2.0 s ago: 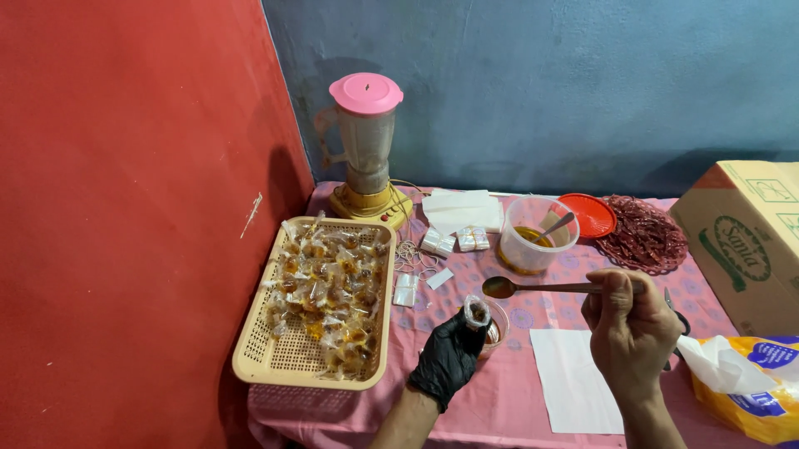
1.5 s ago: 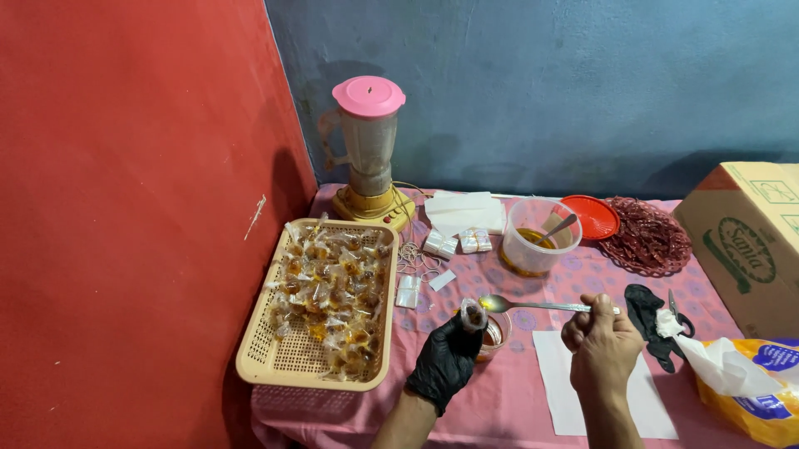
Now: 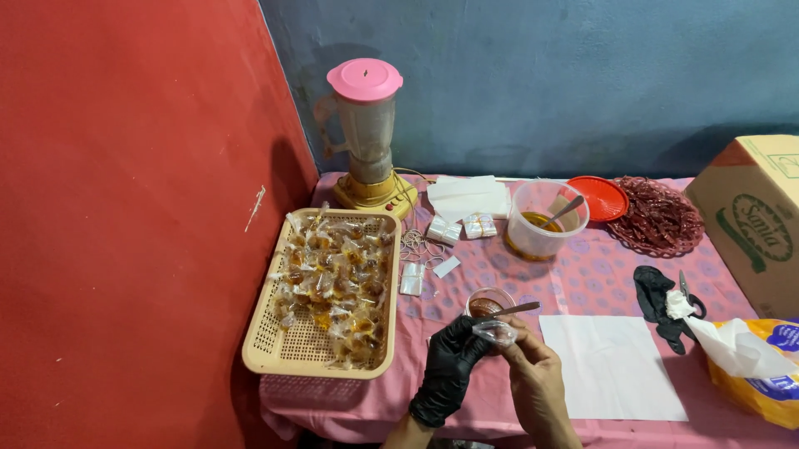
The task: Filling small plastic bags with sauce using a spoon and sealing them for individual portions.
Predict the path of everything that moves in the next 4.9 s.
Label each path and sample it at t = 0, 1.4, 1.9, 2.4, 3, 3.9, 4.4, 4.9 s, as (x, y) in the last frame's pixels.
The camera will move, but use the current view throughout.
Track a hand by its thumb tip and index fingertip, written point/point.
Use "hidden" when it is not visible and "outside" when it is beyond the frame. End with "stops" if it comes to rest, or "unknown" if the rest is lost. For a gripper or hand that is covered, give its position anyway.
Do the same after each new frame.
small plastic bag of sauce: (494, 333) (488, 334) (490, 344) (483, 338) (476, 340) (466, 336) (467, 340) (453, 362)
left hand: (494, 335)/(496, 323) (481, 340)/(469, 318) (475, 345)/(471, 324) (469, 350)/(468, 326) (470, 342)/(462, 324) (479, 354)/(484, 312) (469, 331)/(488, 337) (456, 354)/(476, 358)
right hand: (499, 338)/(493, 336) (552, 319)/(532, 315) (508, 346)/(504, 338) (512, 324)/(503, 320) (497, 371)/(513, 296) (477, 332)/(476, 340) (480, 319)/(470, 328) (477, 322)/(469, 330)

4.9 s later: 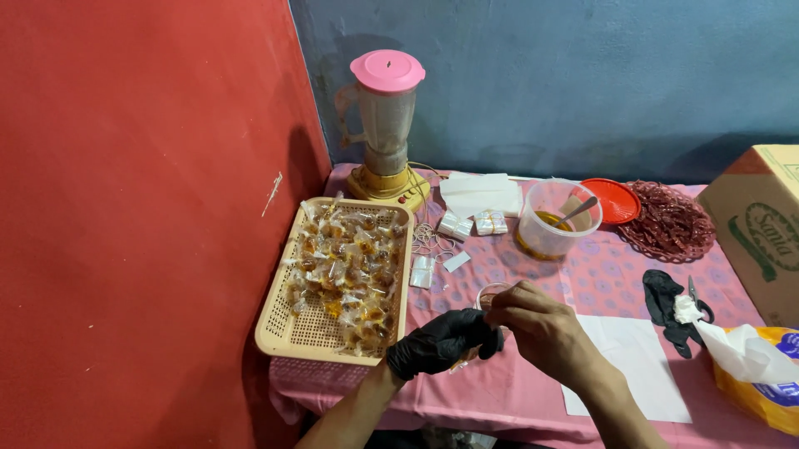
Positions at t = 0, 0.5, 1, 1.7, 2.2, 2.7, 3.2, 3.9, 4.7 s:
small plastic bag of sauce: (472, 349) (472, 347) (475, 349) (476, 332) (481, 316) (485, 320) (488, 325) (488, 327) (459, 380)
left hand: (476, 341)/(493, 347) (488, 338)/(518, 326) (494, 343)/(493, 354) (485, 320)/(500, 329) (480, 297)/(489, 309) (483, 298)/(492, 311) (488, 299)/(495, 313) (484, 298)/(495, 318) (477, 359)/(473, 385)
right hand: (496, 311)/(488, 319) (515, 293)/(501, 304) (518, 296)/(503, 308) (527, 290)/(513, 273) (473, 320)/(490, 308) (475, 331)/(496, 305) (477, 335)/(499, 308) (510, 318)/(508, 329) (502, 372)/(516, 398)

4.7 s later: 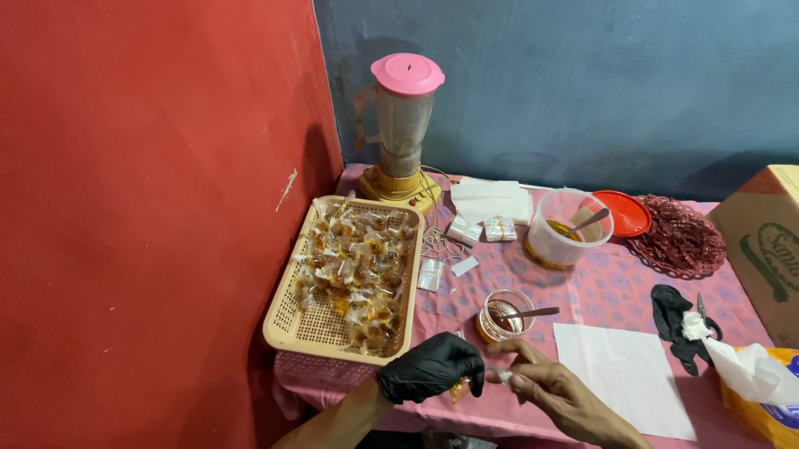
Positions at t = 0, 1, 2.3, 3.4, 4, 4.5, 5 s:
small plastic bag of sauce: (467, 383) (469, 407) hidden (497, 382) (498, 392) (489, 402) (485, 394)
left hand: (486, 363)/(481, 389) (485, 383)/(483, 410) (491, 337)/(487, 354) (498, 372)/(494, 366) (492, 374)/(495, 371) (495, 378)/(495, 371) (487, 362)/(496, 368)
right hand: (512, 377)/(524, 404) (505, 395)/(490, 387) (490, 355)/(484, 349) (506, 369)/(498, 374) (507, 386)/(506, 383) (497, 387)/(511, 349) (498, 382)/(496, 379)

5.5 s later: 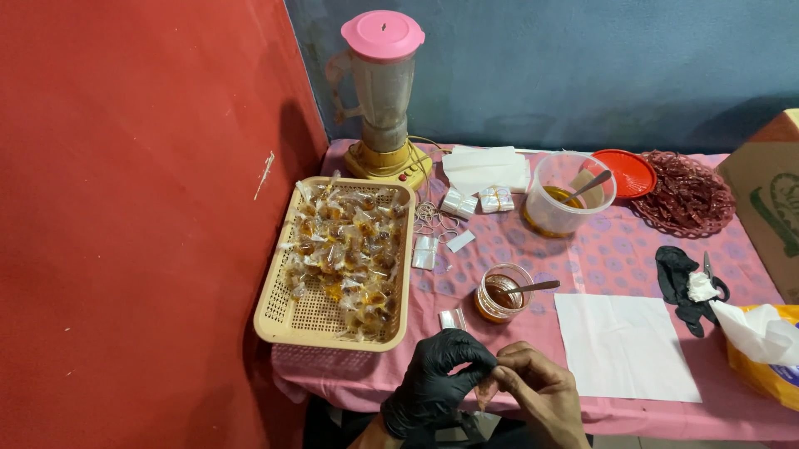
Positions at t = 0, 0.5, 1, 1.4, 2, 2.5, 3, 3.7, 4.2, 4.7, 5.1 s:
small plastic bag of sauce: (487, 389) (487, 394) (497, 396) (497, 389) (496, 391) (480, 373) (465, 356) (347, 315) (341, 306) hidden hidden
stack of small clear plastic bags: (452, 321) (452, 321) (452, 321) (452, 321) (452, 321) (452, 321) (452, 321) (452, 321) (452, 321) (463, 342) (465, 340)
left hand: (488, 364)/(493, 361) (491, 369)/(486, 371) (495, 385)/(494, 381) (501, 374)/(488, 377) (489, 378)/(483, 376) (497, 387)/(485, 387) (470, 339)/(470, 338) (350, 304)/(346, 306) (349, 302)/(347, 299) (465, 342)/(460, 320) (463, 340)/(461, 318)
right hand: (498, 372)/(495, 372) (499, 361)/(495, 374) (503, 370)/(500, 377) (505, 366)/(500, 375) (503, 364)/(497, 375) (501, 369)/(497, 378) (476, 361)/(472, 335) (376, 320)/(390, 329) (455, 348)/(453, 324) (475, 343)/(481, 335) (486, 333)/(483, 328)

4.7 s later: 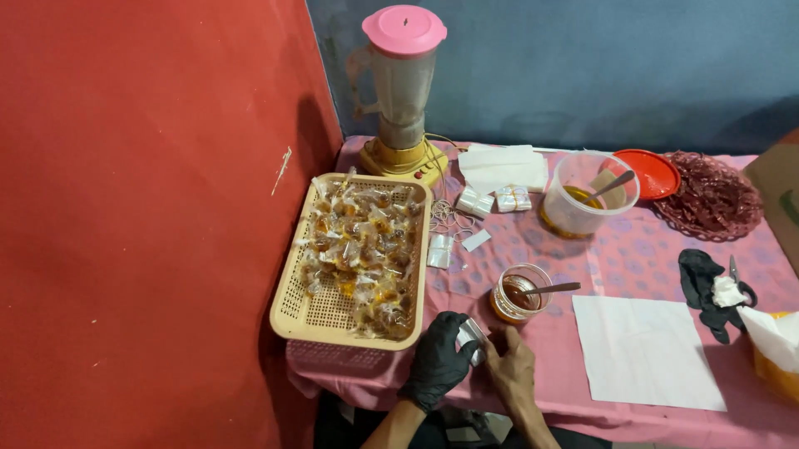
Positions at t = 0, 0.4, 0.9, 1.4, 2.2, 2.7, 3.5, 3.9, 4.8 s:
stack of small clear plastic bags: (472, 339) (472, 338) (468, 342) (465, 334) (440, 319) stops
empty clear plastic bag: hidden hidden hidden (487, 335) (585, 376) (538, 365) (515, 382) (513, 379) (508, 373)
empty clear plastic bag: hidden hidden hidden hidden hidden (488, 343) (479, 324) (479, 315) (479, 315)
left hand: (473, 340)/(468, 317) (472, 337)/(469, 315) (464, 336)/(475, 314) (477, 340)/(476, 331) (473, 328)/(468, 310) (509, 364)/(500, 347) (469, 340)/(459, 319) (493, 355)/(486, 315) (487, 366)/(493, 345)
right hand: (484, 340)/(490, 331) (495, 330)/(492, 324) (488, 336)/(484, 338) (496, 331)/(486, 334) (610, 365)/(598, 369) (540, 366)/(543, 371) (527, 377)/(519, 379) (517, 373)/(516, 352) (528, 370)/(526, 390)

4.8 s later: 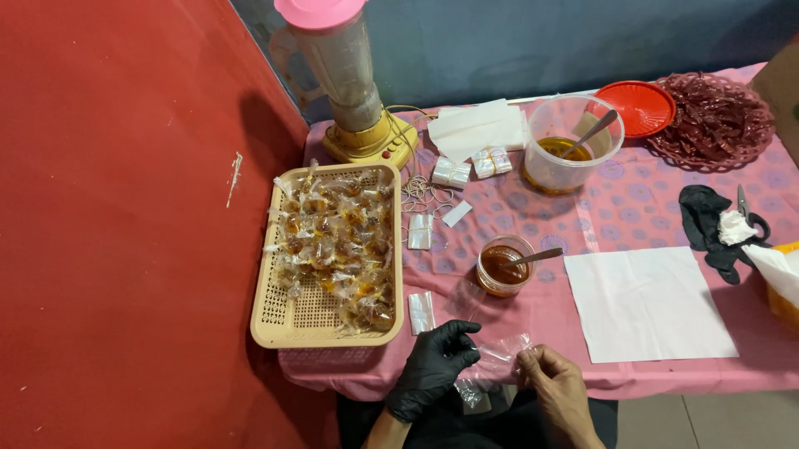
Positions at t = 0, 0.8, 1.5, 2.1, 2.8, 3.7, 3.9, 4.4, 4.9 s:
empty clear plastic bag: (499, 357) (499, 357) (489, 353) (486, 355) (486, 360) (485, 357) (477, 354) (482, 350) (486, 350)
left hand: (477, 352)/(481, 330) (505, 354)/(503, 347) (487, 345)/(487, 347) (477, 360)/(472, 342) (480, 364)/(471, 345) (483, 364)/(469, 348) (474, 343)/(464, 342) (473, 342)/(465, 345) (473, 352)/(477, 355)
right hand: (520, 352)/(520, 372) (504, 362)/(495, 365) (495, 366)/(494, 372) (503, 357)/(501, 364) (502, 357)/(502, 362) (499, 356)/(495, 342) (490, 358)/(481, 340) (488, 354)/(497, 336) (492, 357)/(485, 354)

